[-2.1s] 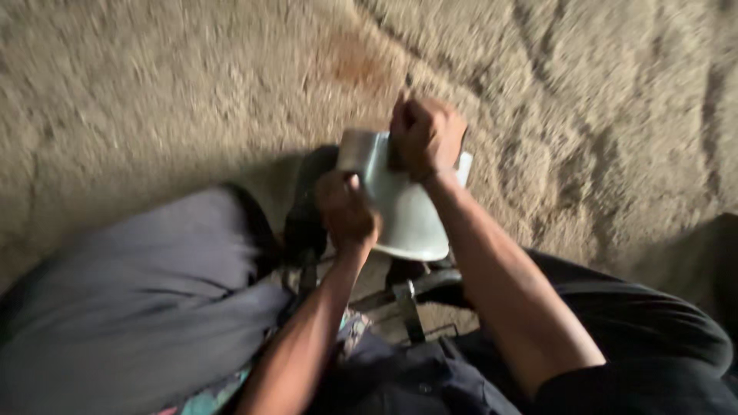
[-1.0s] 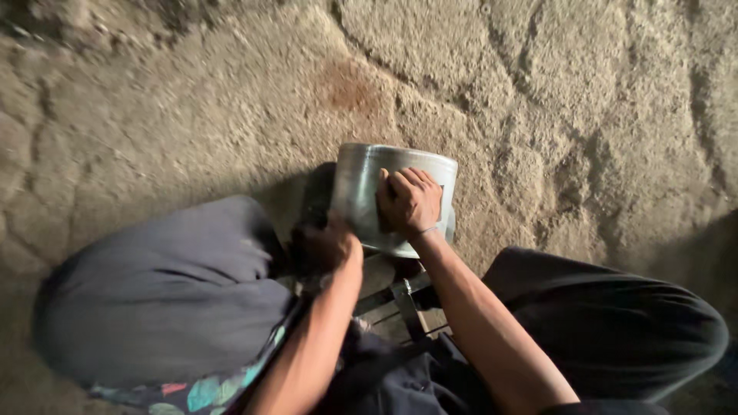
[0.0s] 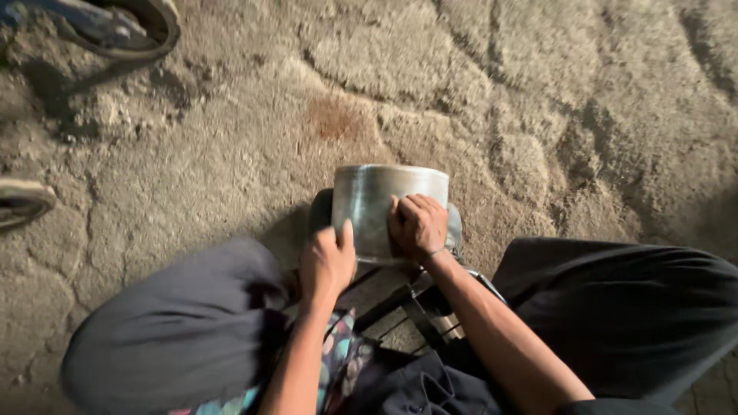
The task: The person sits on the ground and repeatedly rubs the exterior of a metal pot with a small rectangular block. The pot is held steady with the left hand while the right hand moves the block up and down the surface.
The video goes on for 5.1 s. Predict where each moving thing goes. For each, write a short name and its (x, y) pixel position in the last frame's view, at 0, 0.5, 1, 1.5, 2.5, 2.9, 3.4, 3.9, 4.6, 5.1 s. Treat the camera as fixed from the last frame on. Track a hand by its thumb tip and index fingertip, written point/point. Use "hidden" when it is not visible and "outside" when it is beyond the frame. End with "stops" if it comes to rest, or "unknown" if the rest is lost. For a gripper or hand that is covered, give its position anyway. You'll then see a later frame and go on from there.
small dark rectangular sanding block: (411, 231) (404, 187) (412, 192) (394, 214) (392, 206) (391, 203) (394, 186) (397, 176) (397, 231) (409, 200)
left hand: (350, 228)/(339, 244) (366, 224)/(351, 210) (363, 231)/(356, 218) (368, 233)/(354, 218) (369, 237)/(352, 219) (367, 229)/(350, 213) stops
right hand: (391, 197)/(402, 213) (402, 149)/(414, 167) (414, 154)/(421, 168) (387, 180)/(402, 198) (375, 220)/(390, 238) (386, 170)/(396, 190) (392, 153)/(403, 169) (396, 138)/(408, 155) (388, 203)/(402, 220) (408, 165)/(419, 189)

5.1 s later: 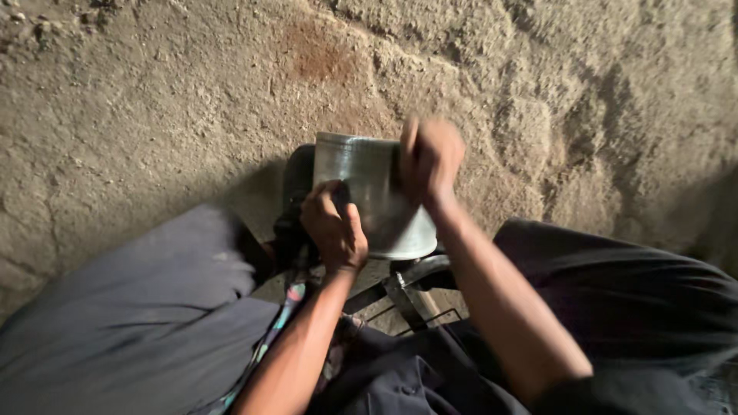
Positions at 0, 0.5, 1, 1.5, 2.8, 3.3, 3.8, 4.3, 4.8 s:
small dark rectangular sanding block: (406, 168) (412, 152) (411, 140) (426, 137) (388, 197) (395, 155) (403, 136) (398, 139) (404, 143)
left hand: (355, 202)/(333, 179) (356, 202)/(335, 180) (357, 204)/(338, 182) (358, 203)/(339, 182) (355, 201)/(341, 181) (357, 202)/(339, 181) (356, 208)/(339, 185) (356, 208)/(341, 186) (358, 211)/(342, 191)
right hand: (410, 126)/(419, 156) (425, 106)/(430, 131) (426, 88)/(432, 115) (448, 82)/(445, 109) (383, 167)/(398, 188) (402, 111)/(412, 135) (413, 87)/(422, 113) (406, 86)/(414, 111) (413, 96)/(422, 124)

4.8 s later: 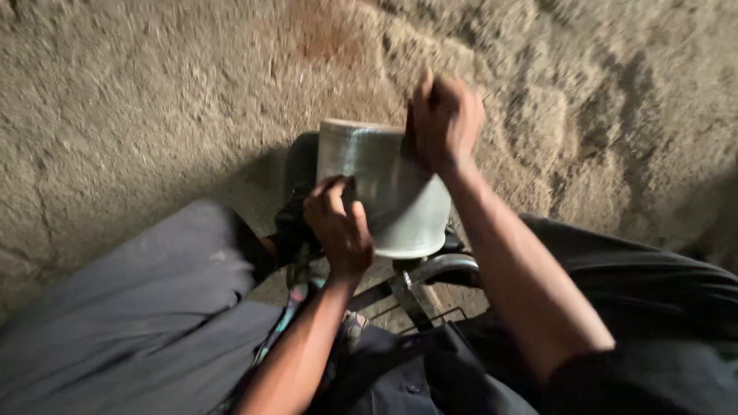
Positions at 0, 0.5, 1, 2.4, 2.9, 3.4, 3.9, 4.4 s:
small dark rectangular sanding block: (413, 130) (412, 166) (402, 214) (450, 142) (448, 125) (450, 130) (445, 127) (442, 149)
right hand: (425, 80)/(432, 110) (431, 118)/(434, 146) (406, 166)/(417, 190) (476, 91)/(463, 121) (470, 73)/(468, 107) (474, 72)/(469, 104) (464, 78)/(456, 104) (452, 100)/(447, 128)

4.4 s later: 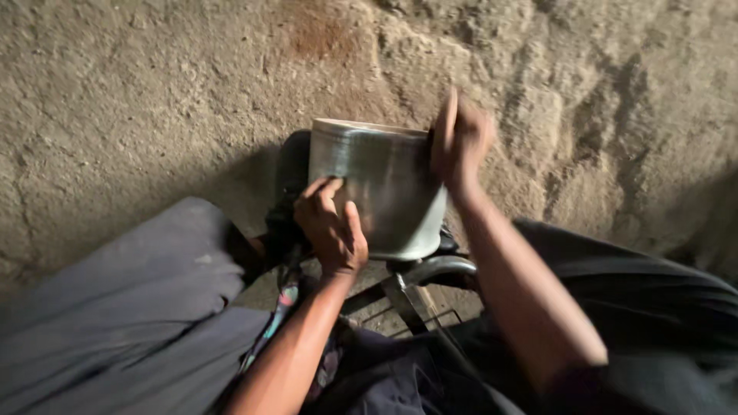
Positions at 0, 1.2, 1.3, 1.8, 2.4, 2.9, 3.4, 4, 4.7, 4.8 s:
small dark rectangular sanding block: (436, 150) (407, 127) (404, 144) (395, 130) (398, 132) (410, 121) (408, 124) (402, 122) (399, 154) (390, 224)
right hand: (447, 101)/(442, 129) (420, 66)/(430, 93) (416, 92)/(426, 121) (396, 92)/(410, 117) (402, 81)/(413, 102) (416, 65)/(431, 93) (421, 70)/(432, 96) (410, 61)/(424, 93) (410, 105)/(420, 134) (393, 176)/(407, 200)

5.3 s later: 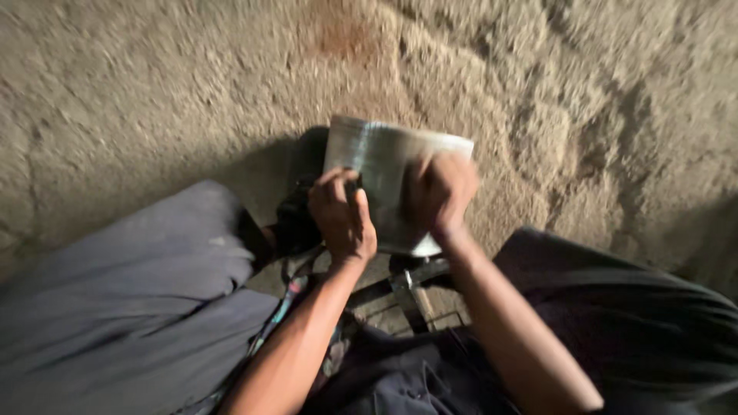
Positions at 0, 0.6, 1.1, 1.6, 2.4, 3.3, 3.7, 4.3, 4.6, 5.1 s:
metal pot: (394, 187) (395, 185) (392, 187) (392, 187) (392, 188) (394, 187) (396, 188) (391, 189) (383, 189) (377, 185)
small dark rectangular sanding block: (413, 196) (406, 219) (435, 179) (446, 160) (441, 188) (434, 197) (462, 119) (464, 155) (444, 175) (434, 196)
left hand: (365, 189)/(352, 173) (365, 192)/(353, 176) (365, 190)/(351, 174) (365, 188)/(348, 171) (363, 201)/(349, 183) (364, 191)/(349, 175) (366, 191)/(350, 174) (362, 190)/(348, 173) (354, 203)/(343, 189) (340, 199)/(334, 183)
right hand: (422, 153)/(434, 186) (416, 178)/(428, 203) (461, 140)/(456, 164) (478, 118)/(466, 131) (469, 147)/(463, 170) (460, 154)/(453, 176) (501, 70)/(487, 98) (488, 106)/(479, 132) (472, 136)/(461, 166) (459, 153)/(449, 181)

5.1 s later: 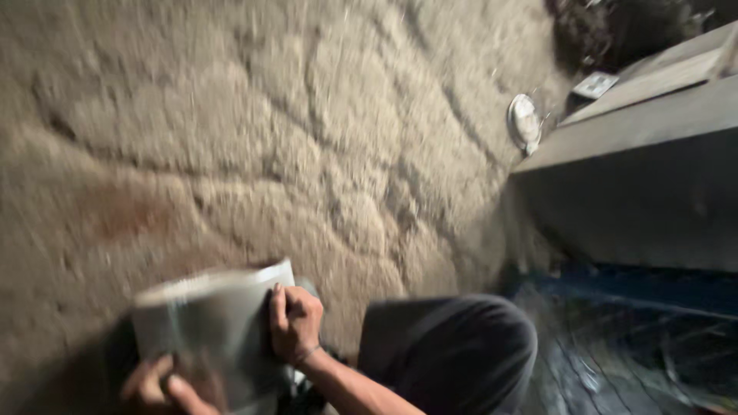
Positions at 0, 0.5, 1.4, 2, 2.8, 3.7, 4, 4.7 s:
metal pot: (214, 340) (226, 324) (231, 329) (224, 331) (228, 326) (222, 330) (220, 335) (226, 332)
small dark rectangular sanding block: (271, 325) (271, 294) (272, 246) (256, 260) hidden (264, 273) (269, 290) (285, 247)
left hand: (172, 381)/(164, 364) (179, 349)/(168, 341) (199, 343)/(180, 335) (198, 346)/(180, 337) (210, 344)/(188, 336) (193, 347)/(180, 338) (201, 358)/(184, 348) (198, 353)/(178, 343)
right hand: (276, 278)/(282, 303) (250, 309)/(258, 319) (269, 200)/(278, 222) (254, 217)/(266, 237) (233, 325)/(252, 335) (259, 226)/(269, 247) (265, 253)/(280, 275) (283, 196)/(289, 219)

